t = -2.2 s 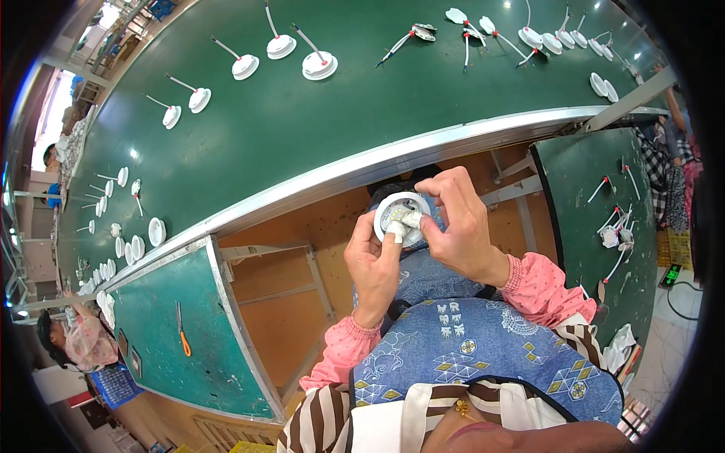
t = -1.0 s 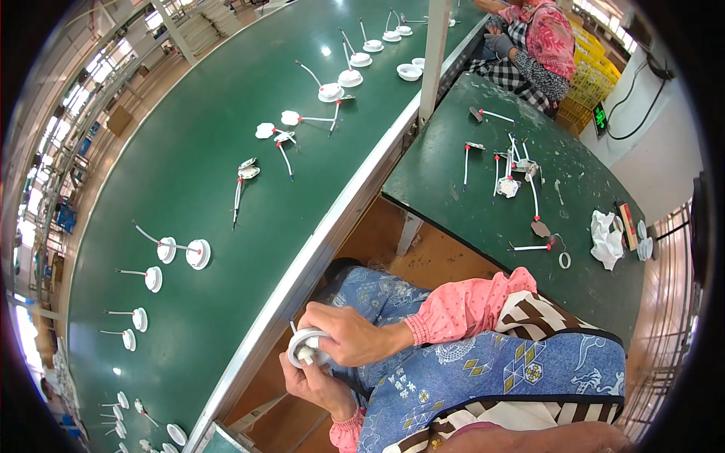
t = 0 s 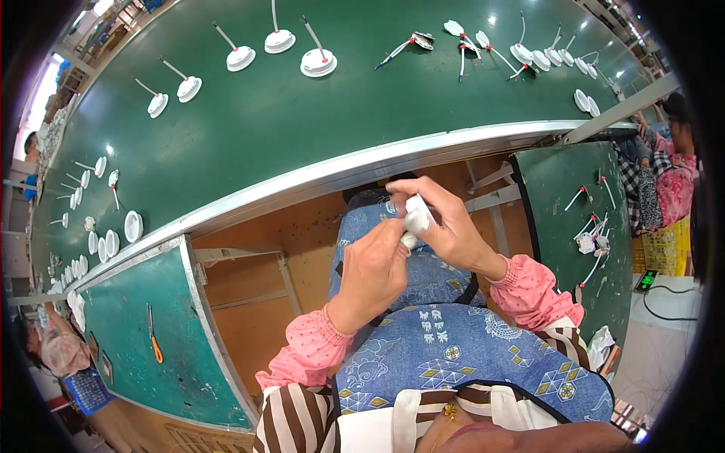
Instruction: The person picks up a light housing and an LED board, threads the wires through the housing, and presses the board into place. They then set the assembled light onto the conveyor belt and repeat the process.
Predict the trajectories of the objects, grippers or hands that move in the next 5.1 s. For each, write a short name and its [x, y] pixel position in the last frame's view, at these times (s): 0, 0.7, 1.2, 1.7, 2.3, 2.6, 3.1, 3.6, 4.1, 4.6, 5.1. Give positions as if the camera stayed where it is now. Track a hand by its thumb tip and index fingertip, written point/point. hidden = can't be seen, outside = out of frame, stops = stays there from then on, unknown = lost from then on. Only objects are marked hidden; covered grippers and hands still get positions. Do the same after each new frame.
white round light housing with LED board: [416, 217] [416, 238] [394, 226] [384, 226] [374, 220] [378, 223] [377, 210] [374, 208] [375, 208] [335, 193] [269, 57]
left hand: [400, 239]/[407, 229] [386, 247]/[401, 240] [371, 244]/[368, 211] [371, 225]/[369, 217] [366, 213]/[363, 200] [369, 218]/[367, 211] [365, 205]/[367, 202] [366, 209]/[362, 194] [363, 214]/[356, 195] [328, 196]/[322, 171] [278, 62]/[276, 47]
right hand: [411, 219]/[401, 188] [401, 231]/[398, 230] [393, 252]/[376, 185] [394, 219]/[388, 207] [391, 211]/[385, 199] [392, 214]/[383, 202] [383, 205]/[373, 186] [392, 204]/[375, 177] [382, 201]/[372, 194] [387, 201]/[379, 184] [453, 98]/[450, 74]

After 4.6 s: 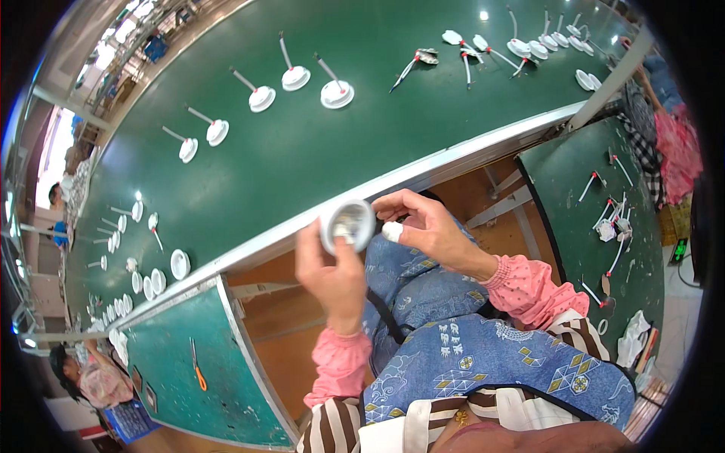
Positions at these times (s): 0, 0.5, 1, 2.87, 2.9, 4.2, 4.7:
white round light housing with LED board: [347, 225] [272, 99] [326, 83] [345, 72] stops
LED board with white wire: [427, 53] [427, 53] [392, 95] [353, 197] [356, 197] [425, 233] [404, 250]
LED board with white wire: [428, 60] [428, 60] [387, 101] [297, 139] stops
left hand: [337, 230]/[328, 210] [280, 110]/[275, 96] [307, 104]/[316, 83] [343, 219]/[322, 194] [346, 220]/[326, 196] [355, 280]/[360, 268] [378, 275]/[380, 255]
right hand: [390, 227]/[382, 213] [444, 114]/[436, 91] [390, 119]/[379, 95] [352, 194]/[339, 186] [356, 195]/[346, 189] [424, 224]/[418, 226] [399, 246]/[396, 244]

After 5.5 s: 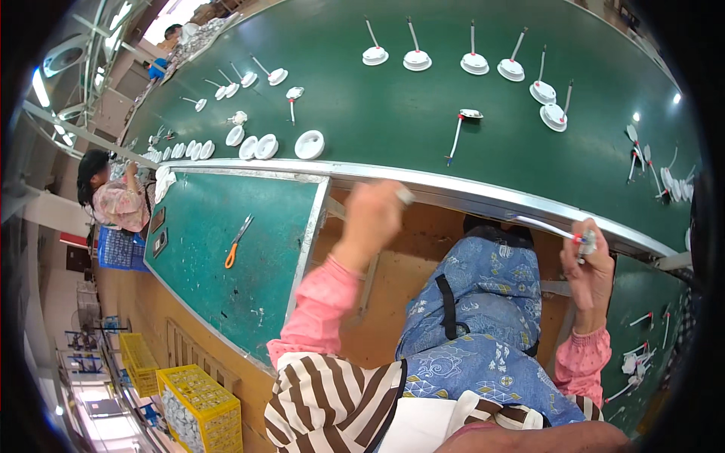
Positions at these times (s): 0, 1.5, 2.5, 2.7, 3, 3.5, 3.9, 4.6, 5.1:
white round light housing: [309, 144] [426, 143] [463, 193] [462, 197] [468, 204] [476, 209] [496, 233] [511, 238] [514, 260]
LED board with white wire: [587, 241] [574, 236] [529, 260] [530, 257] [532, 266] [529, 263] [518, 234] [517, 247] [523, 261]
left hand: [391, 194]/[396, 188] [433, 167]/[419, 125] [448, 215]/[466, 166] [446, 216]/[466, 168] [452, 223]/[472, 174] [453, 218]/[486, 180] [479, 250]/[512, 203] [500, 258]/[517, 209] [492, 263]/[497, 262]
right hand: [584, 244]/[582, 238] [579, 233]/[570, 225] [530, 261]/[525, 251] [530, 259]/[524, 251] [533, 268]/[529, 259] [528, 264]/[523, 255] [527, 243]/[523, 227] [522, 258]/[523, 243] [529, 277]/[536, 245]

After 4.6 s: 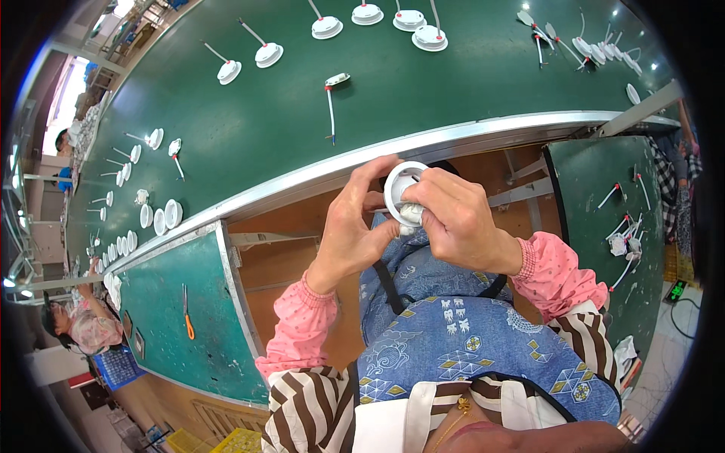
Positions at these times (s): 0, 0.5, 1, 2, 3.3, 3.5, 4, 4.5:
white round light housing: [409, 193] [424, 212] [444, 233] [414, 222] [411, 222] [410, 218] [406, 227] [408, 227]
LED board with white wire: [411, 204] [430, 212] [454, 231] hidden [411, 220] [410, 217] [406, 225] [407, 225]
left hand: [403, 220]/[395, 163] [400, 227]/[406, 224] [407, 251]/[418, 244] [413, 245]/[403, 211] [402, 222]/[399, 201] [401, 220]/[390, 201] [397, 221]/[399, 214] [391, 225]/[394, 201]
right hand: [426, 211]/[415, 198] [445, 225]/[430, 193] [444, 256]/[424, 221] [422, 240]/[397, 192] [421, 218]/[416, 205] [419, 214]/[418, 203] [417, 223]/[415, 217] [416, 215]/[411, 203]

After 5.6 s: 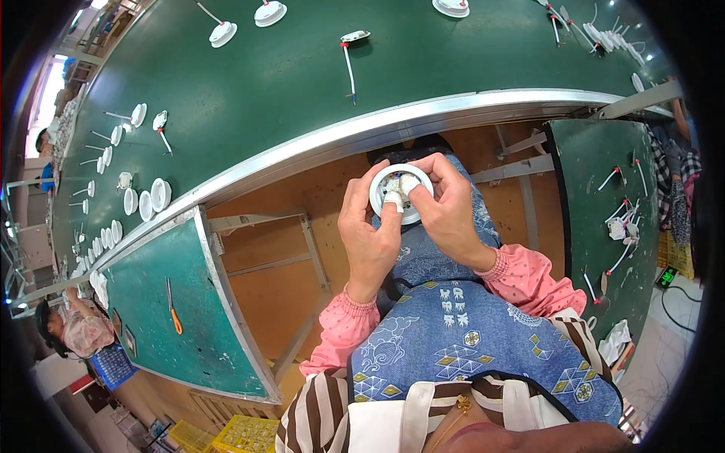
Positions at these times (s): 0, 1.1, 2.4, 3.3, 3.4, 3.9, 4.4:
white round light housing: [401, 194] [397, 196] [393, 185] outside outside outside outside
LED board with white wire: [160, 118] [160, 118] [160, 118] [160, 118] [160, 118] [203, 92] [350, 98]
left hand: [389, 204]/[384, 167] [389, 202]/[386, 180] [387, 201]/[377, 170] [339, 181]/[339, 163] [291, 164]/[290, 149] [198, 108]/[187, 115] [309, 122]/[317, 118]
right hand: [409, 186]/[406, 174] [407, 185]/[406, 173] [404, 183]/[399, 168] [494, 7]/outside [501, 6]/outside [512, 77]/[496, 54] [422, 127]/[415, 85]

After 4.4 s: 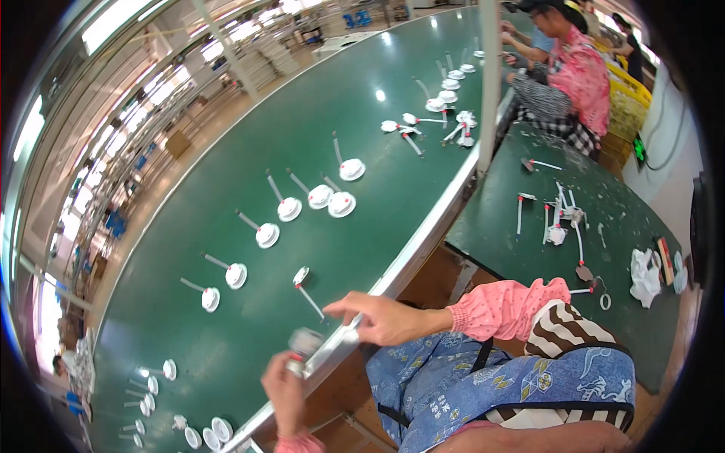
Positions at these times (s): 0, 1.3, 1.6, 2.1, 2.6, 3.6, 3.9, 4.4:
white round light housing: [222, 429] [222, 429] [222, 429] [222, 429] [222, 429] [233, 416] [243, 391] [279, 354]
LED board with white wire: [305, 342] [369, 347] [367, 345] [382, 334] [398, 312] [392, 330] [388, 335] [364, 319]
left hand: [292, 366]/[295, 361] [370, 384]/[356, 372] [349, 385]/[343, 379] [366, 379]/[367, 376] [361, 377]/[368, 372] [273, 415]/[254, 402] [253, 396]/[229, 388] [294, 363]/[264, 353]
right hand: [350, 338]/[330, 318] [370, 348]/[365, 346] [368, 344]/[364, 345] [379, 331]/[376, 334] [399, 310]/[391, 306] [394, 321]/[387, 323] [391, 324]/[383, 326] [368, 308]/[360, 307]

